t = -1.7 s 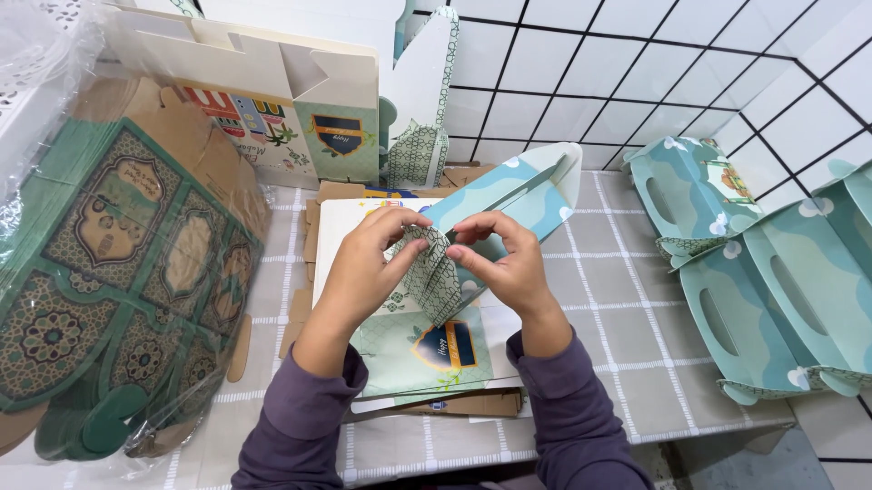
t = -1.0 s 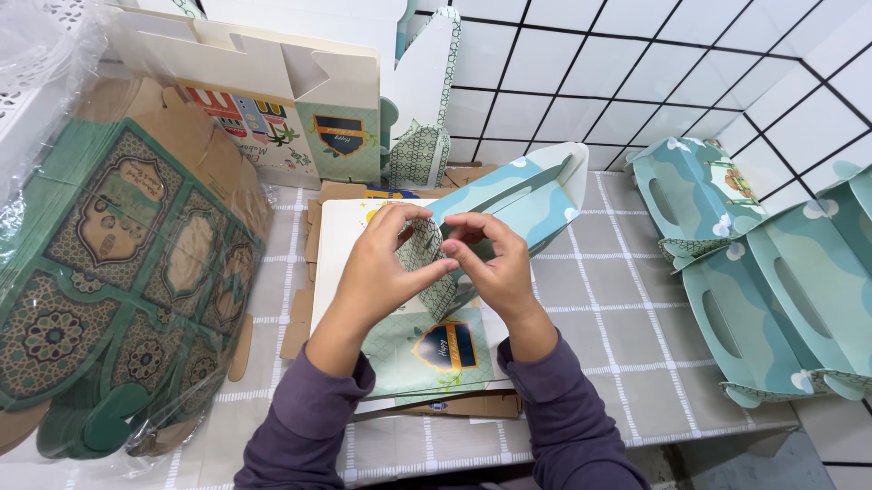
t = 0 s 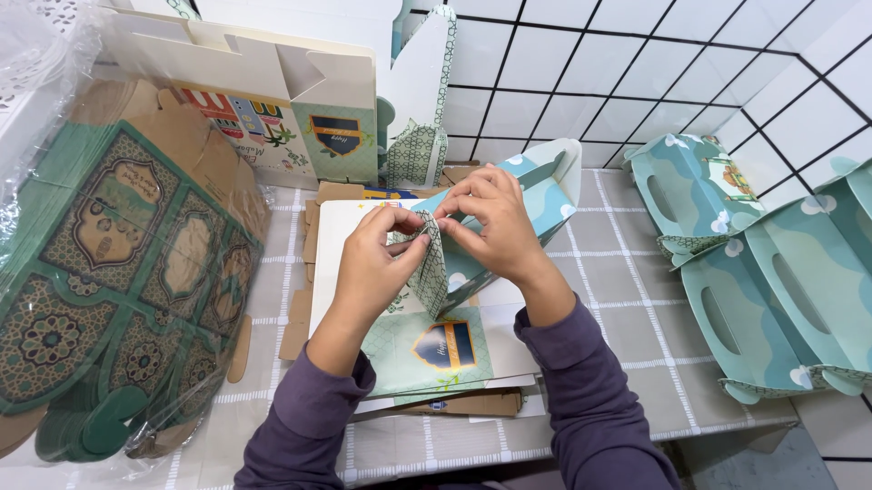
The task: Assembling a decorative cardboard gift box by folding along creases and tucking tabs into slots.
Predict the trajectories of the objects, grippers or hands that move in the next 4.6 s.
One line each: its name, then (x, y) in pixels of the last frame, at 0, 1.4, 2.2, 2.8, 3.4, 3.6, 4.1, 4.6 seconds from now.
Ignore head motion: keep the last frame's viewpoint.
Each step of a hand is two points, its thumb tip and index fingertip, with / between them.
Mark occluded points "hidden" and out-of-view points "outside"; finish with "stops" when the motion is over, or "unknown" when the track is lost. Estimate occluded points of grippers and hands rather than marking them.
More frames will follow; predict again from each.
left hand: (424, 240)/(419, 225) (420, 224)/(430, 204) (421, 230)/(428, 205) (435, 233)/(432, 202) (443, 237)/(446, 215) (445, 237)/(446, 217) (459, 244)/(456, 228) (461, 249)/(459, 235)
right hand: (436, 218)/(441, 220) (475, 214)/(463, 198) (468, 208)/(461, 195) (485, 249)/(494, 245) (492, 244)/(494, 241) (489, 246)/(491, 243) (475, 270)/(474, 232) (475, 263)/(469, 253)

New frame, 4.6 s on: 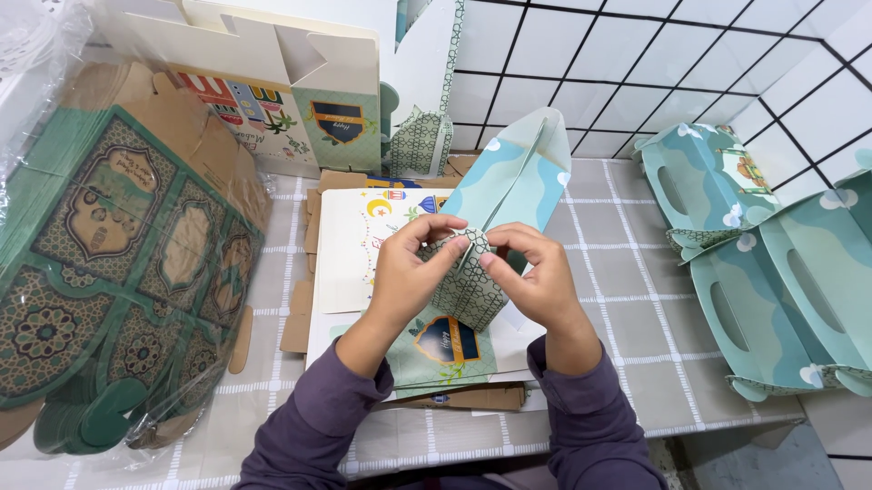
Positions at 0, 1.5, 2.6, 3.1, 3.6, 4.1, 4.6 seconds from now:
teal cardboard gift box with handle: (499, 212) (499, 229) (416, 250) (404, 242) (399, 228) (396, 216) (396, 217)
left hand: (468, 241)/(467, 226) (418, 228)/(421, 194) (433, 232)/(455, 213) (413, 219)/(434, 218) (474, 292)/(474, 285) (454, 261)/(458, 241) (462, 267)/(469, 241)
right hand: (483, 255)/(476, 244) (475, 258)/(478, 221) (549, 221)/(519, 201) (516, 247)/(506, 246) (512, 250)/(502, 240) (493, 248)/(488, 235) (490, 254)/(491, 233)

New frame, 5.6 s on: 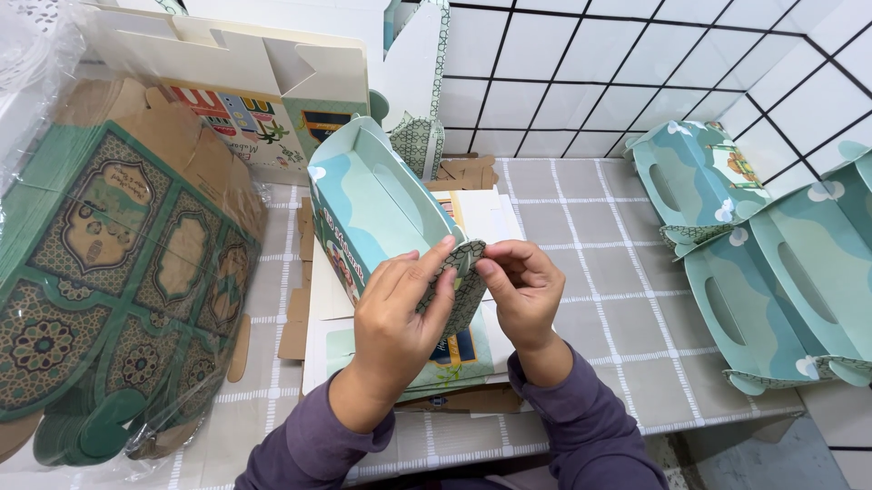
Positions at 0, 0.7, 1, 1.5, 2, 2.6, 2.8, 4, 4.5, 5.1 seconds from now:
teal cardboard gift box with handle: (390, 226) (390, 236) (389, 237) (384, 224) (382, 224) (384, 226) (383, 225) (390, 263) (387, 267) (444, 253)
left hand: (449, 269)/(454, 238) (449, 282)/(465, 256) (444, 278)/(443, 240) (439, 259)/(456, 251) (461, 260)/(456, 229) (465, 266)/(467, 232) (460, 263)/(476, 235) (423, 247)/(448, 228) (425, 240)/(449, 224) (415, 243)/(398, 184)
right hand: (484, 260)/(489, 249) (473, 266)/(470, 262) (465, 261)/(463, 253) (450, 271)/(458, 258) (486, 244)/(474, 238) (477, 240)/(477, 248) (487, 238)/(479, 249) (505, 232)/(507, 221) (488, 229)/(487, 223) (554, 195)/(545, 205)

